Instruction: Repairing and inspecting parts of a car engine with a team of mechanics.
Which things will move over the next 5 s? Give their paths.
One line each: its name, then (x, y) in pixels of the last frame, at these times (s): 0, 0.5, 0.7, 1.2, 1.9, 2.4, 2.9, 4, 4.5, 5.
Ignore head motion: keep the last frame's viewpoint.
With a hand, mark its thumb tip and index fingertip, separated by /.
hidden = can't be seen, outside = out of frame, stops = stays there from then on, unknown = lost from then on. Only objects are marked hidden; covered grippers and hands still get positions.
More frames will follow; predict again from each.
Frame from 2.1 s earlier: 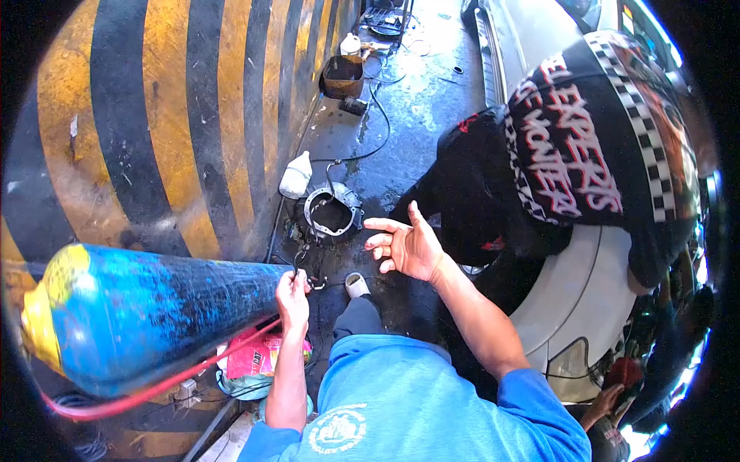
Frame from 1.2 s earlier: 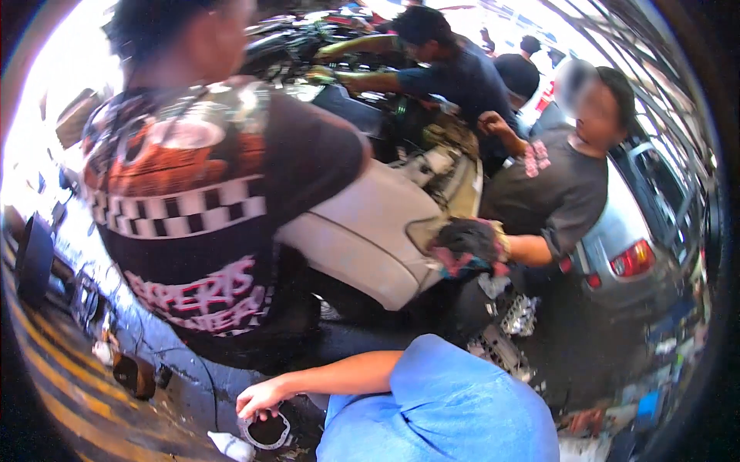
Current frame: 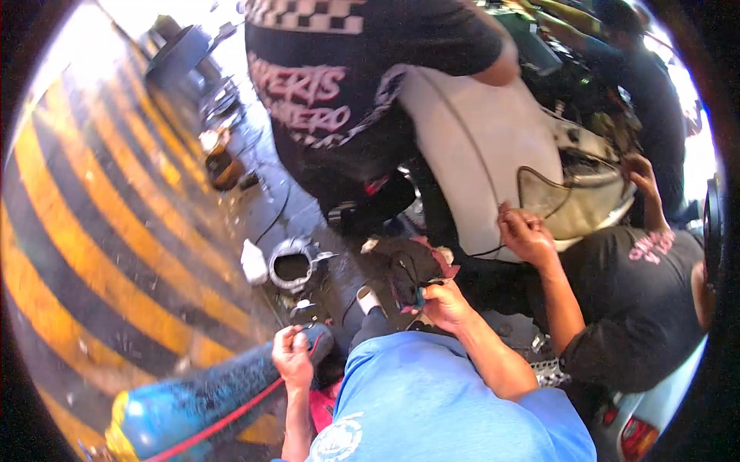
multicolored cloth rag: (410, 268) (427, 235) (425, 235) (363, 264) (286, 295) (263, 266) (249, 284) (243, 304) (258, 283) (248, 316)
thin bent metal pipe: (308, 335) (425, 282) (421, 279) (366, 303) (263, 309) (234, 319) (256, 328) (277, 381) (266, 377) (261, 362)
left hand: (301, 335)/(296, 329) (432, 293)/(426, 291) (430, 298)/(422, 296) (380, 327)/(369, 325) (274, 319)/(277, 319) (249, 332)/(254, 337) (271, 353)/(277, 359) (305, 402)/(300, 407) (288, 391)/(296, 393) (281, 365)/(292, 372)
right hand: (422, 293)/(411, 273) (416, 229)/(418, 228) (420, 220)/(416, 227) (358, 237)/(349, 253) (261, 281)/(259, 286) (238, 242)/(241, 260) (229, 286)/(233, 280) (222, 293)/(225, 292) (231, 273)/(230, 282) (225, 322)/(227, 322)

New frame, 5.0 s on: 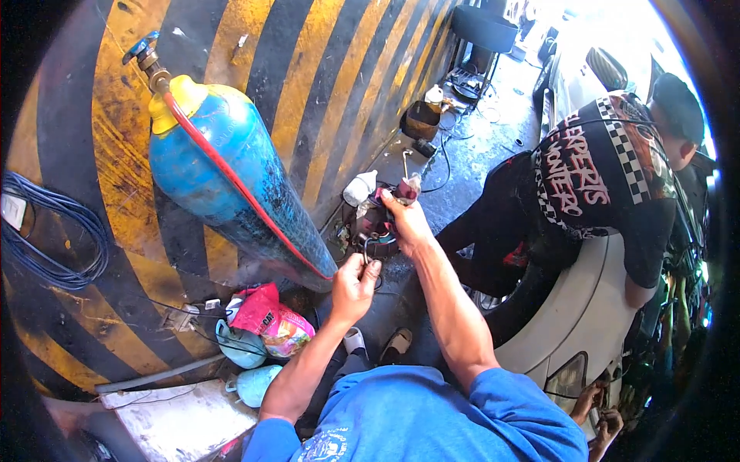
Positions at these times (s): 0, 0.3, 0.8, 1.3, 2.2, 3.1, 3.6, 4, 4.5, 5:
multicolored cloth rag: (391, 210) (381, 223) (390, 223) (455, 194) (428, 228) (438, 221) (449, 267) (423, 239) (421, 237) (438, 262)
thin bent metal pipe: (369, 241) (384, 198) (370, 188) (370, 227) (398, 227) (380, 266) (369, 256) (364, 262) (356, 269) (358, 276)
left hand: (380, 262)/(372, 274) (373, 229)/(362, 249) (376, 239)/(376, 222) (390, 237)/(382, 235) (394, 228)/(392, 235) (372, 257)/(380, 266) (361, 266)/(368, 278) (361, 263)/(364, 269) (373, 273)/(369, 269) (375, 283)/(371, 275)
right hand: (382, 192)/(378, 193) (362, 220)/(362, 226) (382, 236)/(381, 222) (447, 201)/(449, 188) (427, 210)/(428, 208) (439, 224)/(443, 223) (455, 244)/(436, 243) (419, 249)/(431, 235) (426, 249)/(426, 238) (435, 228)/(425, 241)

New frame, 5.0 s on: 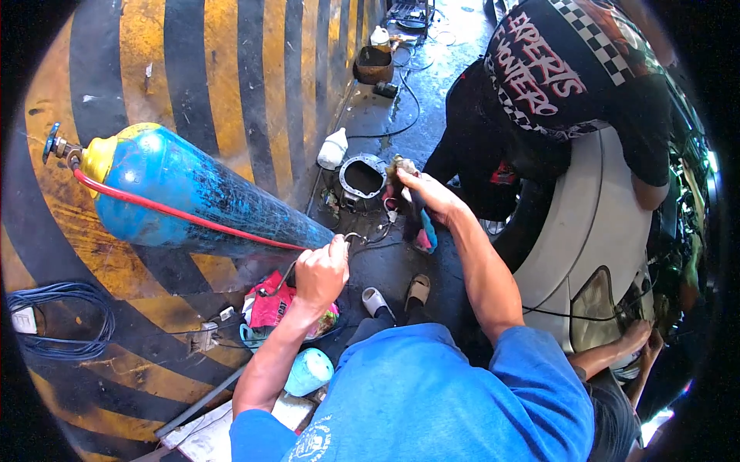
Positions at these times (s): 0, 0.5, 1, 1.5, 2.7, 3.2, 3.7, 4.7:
multicolored cloth rag: (409, 206) (409, 209) (402, 206) (403, 198) (397, 186) (384, 221) (433, 205) (460, 198)
thin bent metal pipe: (326, 246) (334, 243) (338, 244) (341, 235) (355, 210) (376, 207) (395, 204) (428, 181)
left hand: (346, 249)/(339, 241) (356, 246)/(351, 239) (361, 242)/(353, 247) (358, 227)/(354, 230) (352, 228)/(363, 232) (366, 223)/(379, 226) (378, 221)/(389, 231) (411, 216)/(412, 229)
right hand: (394, 170)/(388, 187) (399, 170)/(396, 179) (396, 196)/(392, 189) (391, 204)/(383, 182) (377, 168)/(376, 159) (371, 210)/(370, 206) (430, 180)/(431, 165) (447, 173)/(448, 164)

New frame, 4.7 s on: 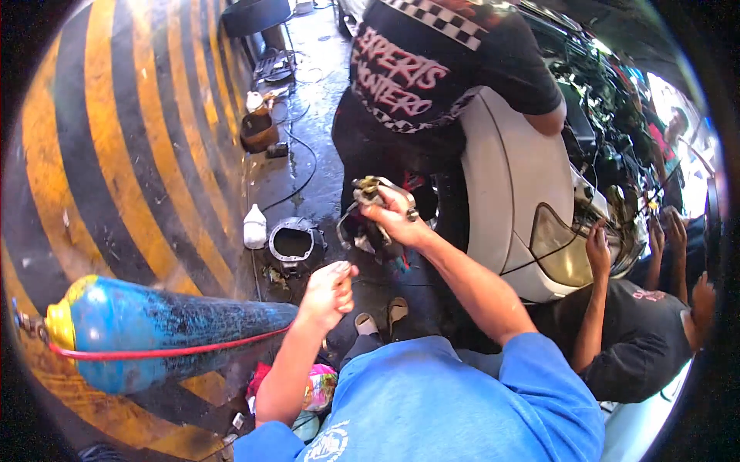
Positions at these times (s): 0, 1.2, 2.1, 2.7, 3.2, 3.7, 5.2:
multicolored cloth rag: (379, 225) (435, 280) (415, 235) (421, 247) (475, 297) (496, 256) (548, 320)
thin bent metal pipe: (345, 225) (375, 247) (406, 262) (423, 247) (453, 284) (440, 246) (645, 155)
left hand: (345, 263)/(352, 273) (370, 277)/(378, 289) (412, 291)/(402, 277) (402, 255)/(390, 241) (446, 258)/(434, 246) (446, 237)/(438, 235) (661, 173)/(659, 153)
right hand: (357, 211)/(354, 201) (447, 253)/(430, 273) (420, 197)/(406, 211) (420, 225)/(415, 228) (516, 228)/(508, 216) (486, 282)/(489, 276) (578, 268)/(577, 269)

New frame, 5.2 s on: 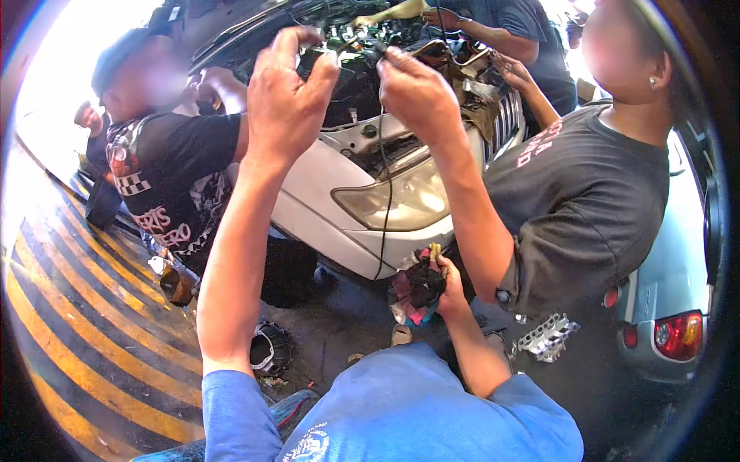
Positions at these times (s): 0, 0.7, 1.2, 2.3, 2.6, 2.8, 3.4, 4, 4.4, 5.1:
multicolored cloth rag: (417, 288) (317, 270) (341, 265) (416, 121) (411, 100) (412, 114) (426, 109) stops
thin bent metal pipe: (347, 49) hidden hidden hidden hidden hidden (462, 10) stops
left hand: (329, 58)/(316, 41) (314, 250)/(299, 239) (347, 269)/(338, 262) (410, 175)/(419, 137) (374, 94)/(381, 90) (385, 70)/(390, 66) (369, 65)/(374, 59) stops
right hand: (415, 209)/(410, 215) (365, 219)/(344, 224) (409, 215)/(395, 222) (438, 113)/(438, 109) (402, 104)/(427, 91) (393, 104)/(411, 95) (375, 66)/(380, 63) (367, 77)/(369, 76) stops

